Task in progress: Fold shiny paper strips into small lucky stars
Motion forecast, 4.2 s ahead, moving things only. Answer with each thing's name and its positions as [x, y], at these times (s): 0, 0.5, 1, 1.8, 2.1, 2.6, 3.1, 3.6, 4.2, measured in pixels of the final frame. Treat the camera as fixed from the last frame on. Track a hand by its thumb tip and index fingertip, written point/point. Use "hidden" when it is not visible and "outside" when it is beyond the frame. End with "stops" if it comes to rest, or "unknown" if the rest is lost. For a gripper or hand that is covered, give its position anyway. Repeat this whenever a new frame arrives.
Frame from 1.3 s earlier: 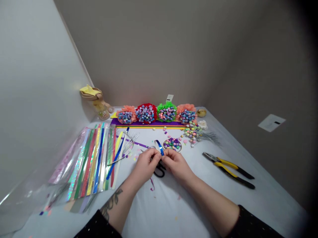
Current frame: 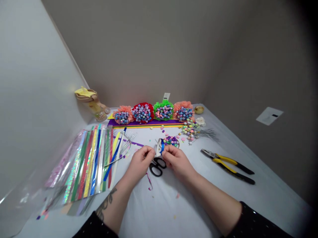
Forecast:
shiny blue paper strip: [162, 149] [161, 150] [162, 151] [159, 151] [159, 155] [158, 155] [159, 155] [159, 154] [159, 157]
left hand: [155, 152]/[154, 158] [159, 157]/[159, 159] [157, 158]/[159, 161] [155, 155]/[156, 159] stops

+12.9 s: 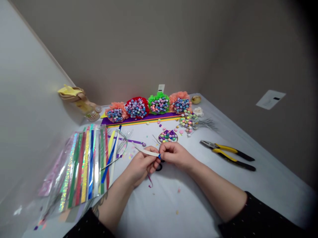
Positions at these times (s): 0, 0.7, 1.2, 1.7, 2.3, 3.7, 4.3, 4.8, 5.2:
left hand: [160, 154]/[157, 156] [151, 153]/[152, 159] [154, 154]/[160, 152] [156, 155]/[157, 160] [153, 153]/[154, 157] [154, 153]/[153, 158] [151, 152]/[152, 157] [152, 153]/[156, 155] [153, 154]/[155, 154]

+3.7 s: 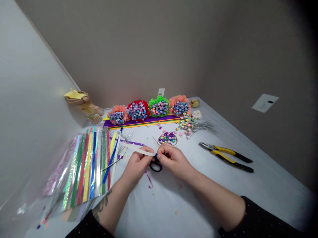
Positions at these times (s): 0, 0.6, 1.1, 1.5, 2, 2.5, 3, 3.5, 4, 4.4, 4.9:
left hand: [154, 153]/[152, 158] [151, 153]/[152, 158] [152, 154]/[156, 155] [153, 154]/[155, 155] [153, 154]/[154, 158] [154, 154]/[154, 159] [155, 156]/[154, 160] [154, 156]/[154, 161] [154, 155]/[157, 153] [153, 157]/[159, 154] [154, 155]/[153, 158]

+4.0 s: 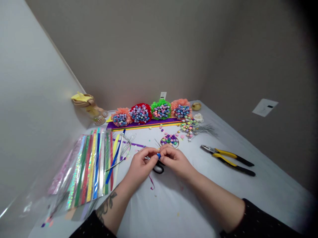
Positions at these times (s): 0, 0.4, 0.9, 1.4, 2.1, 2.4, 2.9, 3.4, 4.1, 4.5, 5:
left hand: [156, 156]/[159, 154] [156, 158]/[162, 156] [157, 157]/[156, 159] [156, 157]/[157, 160] [156, 154]/[155, 159] [156, 157]/[156, 163] [156, 155]/[158, 159] [157, 157]/[157, 160] [154, 156]/[155, 159] [156, 158]/[163, 155] [157, 156]/[158, 155]
right hand: [161, 157]/[163, 161] [161, 157]/[163, 162] [162, 156]/[162, 158] [162, 156]/[162, 158] [161, 157]/[160, 154] [160, 158]/[158, 155] [163, 155]/[163, 159] [163, 157]/[163, 161] [160, 156]/[160, 160] [160, 156]/[163, 161] [162, 156]/[163, 160]

